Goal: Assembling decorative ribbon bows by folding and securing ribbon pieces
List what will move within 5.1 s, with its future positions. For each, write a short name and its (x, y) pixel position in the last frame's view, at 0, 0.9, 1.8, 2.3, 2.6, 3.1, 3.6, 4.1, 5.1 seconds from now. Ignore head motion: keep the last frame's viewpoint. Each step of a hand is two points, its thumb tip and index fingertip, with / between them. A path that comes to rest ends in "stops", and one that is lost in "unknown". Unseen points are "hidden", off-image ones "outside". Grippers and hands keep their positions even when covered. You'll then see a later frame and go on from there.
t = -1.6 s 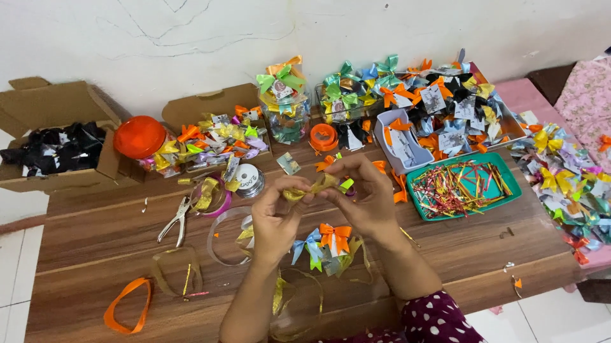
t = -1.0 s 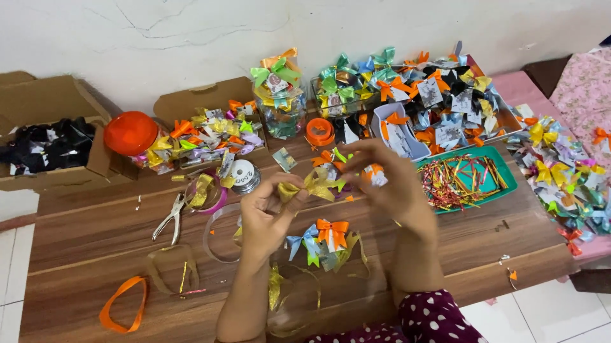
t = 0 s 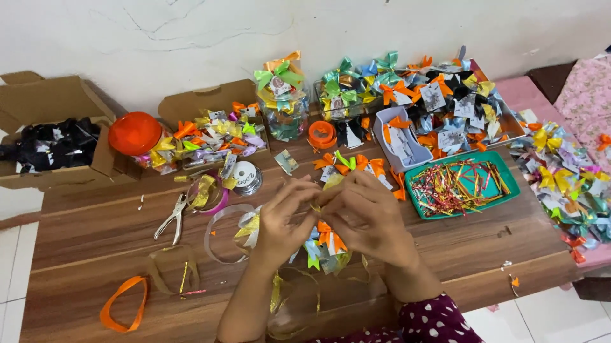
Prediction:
sheer gold ribbon bow: (320, 198) (316, 201) (311, 205) (312, 203) (310, 200) (313, 197) (307, 198) (310, 195) (314, 189)
left hand: (323, 204)/(325, 194) (323, 203)/(321, 202) (318, 202)/(318, 196) (321, 204)/(318, 202) (316, 207)/(313, 200) (317, 202)/(315, 193) (313, 201)/(306, 197) (319, 202)/(308, 188) (317, 194)/(311, 183)
right hand: (320, 205)/(320, 216) (319, 211)/(317, 211) (311, 212)/(308, 194) (319, 204)/(317, 207) (323, 195)/(315, 209) (338, 184)/(319, 200) (328, 190)/(324, 161) (332, 186)/(327, 164) (330, 186)/(325, 158)

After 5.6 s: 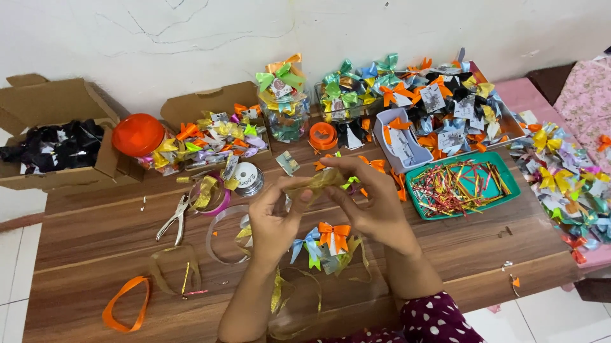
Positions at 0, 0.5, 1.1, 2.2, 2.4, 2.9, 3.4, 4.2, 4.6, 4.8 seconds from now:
sheer gold ribbon bow: (313, 184) (309, 184) (311, 178) (310, 188) (311, 192) (311, 193) (315, 198) (313, 196) (313, 202) (323, 199)
left hand: (309, 190)/(307, 182) (316, 194)/(292, 162) (321, 201)/(303, 164) (321, 195)/(319, 190) (321, 201)/(322, 196) (321, 198)/(318, 196) (325, 199)/(322, 201) (327, 200)/(321, 188) (327, 205)/(324, 196) (325, 203)/(323, 200)
right hand: (327, 189)/(321, 158) (327, 188)/(327, 152) (325, 190)/(334, 148) (328, 194)/(321, 192) (334, 185)/(322, 199) (335, 186)/(329, 204) (340, 190)/(329, 206) (334, 189)/(327, 199) (337, 190)/(329, 205) (354, 190)/(346, 179)

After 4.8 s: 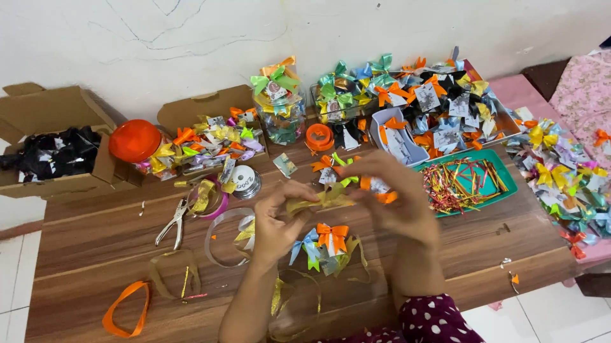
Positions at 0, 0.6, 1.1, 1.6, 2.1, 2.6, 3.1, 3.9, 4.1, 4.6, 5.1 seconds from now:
sheer gold ribbon bow: (317, 199) (312, 188) (305, 189) (309, 188) (307, 189) (317, 198) (314, 208) (315, 211) (315, 213) stops
gold twist tie: hidden hidden hidden (384, 163) (339, 211) hidden hidden hidden hidden hidden hidden
left hand: (319, 203)/(317, 201) (309, 200)/(303, 192) (304, 197)/(298, 190) (310, 193)/(307, 191) (307, 195)/(309, 190) (320, 203)/(324, 197) (323, 205)/(332, 201) (322, 207)/(331, 206) (311, 209)/(329, 204) (306, 213)/(326, 205) (318, 217)/(320, 207)
right hand: (346, 190)/(338, 179) (445, 184)/(466, 184) (467, 172)/(478, 175) (371, 174)/(382, 158) (354, 201)/(320, 188) (336, 201)/(332, 199) (331, 193)/(322, 197) (330, 199)/(328, 199) (330, 202)/(323, 197) (330, 206)/(324, 200) (330, 202)/(331, 175)

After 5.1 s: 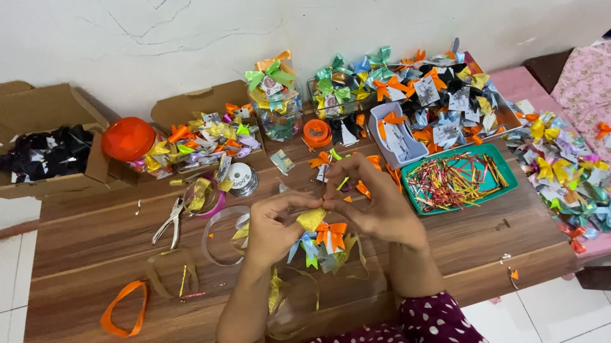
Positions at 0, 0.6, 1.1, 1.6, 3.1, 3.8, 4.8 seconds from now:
sheer gold ribbon bow: (313, 216) (310, 207) (311, 207) (308, 210) (310, 198) (315, 209) (301, 195)
gold twist tie: hidden hidden (326, 206) hidden (321, 203) (318, 209) (302, 194)
left hand: (315, 217)/(316, 207) (322, 211)/(319, 199) (325, 205)/(322, 196) (325, 209)/(321, 201) (318, 198)/(318, 193) (320, 209)/(318, 208) (304, 199)/(300, 201)
right hand: (326, 203)/(327, 175) (321, 200)/(316, 191) (321, 192)/(319, 187) (317, 196)/(314, 193) (317, 196)/(322, 166) (327, 206)/(323, 200) (313, 196)/(297, 206)

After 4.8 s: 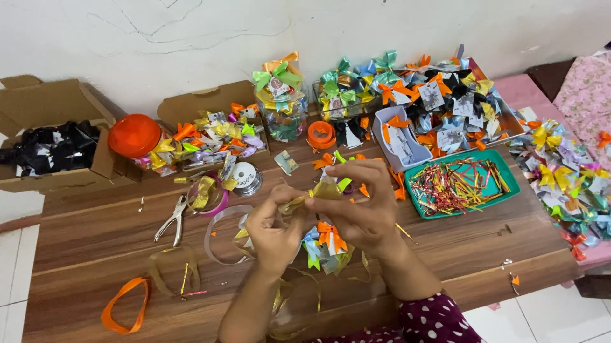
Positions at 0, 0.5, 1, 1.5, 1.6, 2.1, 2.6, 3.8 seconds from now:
sheer gold ribbon bow: (310, 194) (307, 196) (302, 195) (299, 193) (302, 193) (309, 203) (296, 188) (318, 214)
gold twist tie: (311, 193) (309, 194) (301, 195) (298, 194) (300, 193) (313, 201) (296, 187) hidden
left hand: (312, 199)/(308, 201) (307, 198)/(306, 201) (306, 198)/(301, 201) (308, 203)/(300, 206) (307, 203)/(300, 205) (315, 208)/(308, 205) (300, 193)/(296, 191) (333, 218)/(332, 211)
right hand: (323, 195)/(307, 205) (319, 194)/(317, 194) (314, 202)/(307, 202) (311, 201)/(300, 203) (315, 202)/(301, 203) (322, 197)/(320, 197) (302, 204)/(297, 212) (329, 201)/(335, 202)

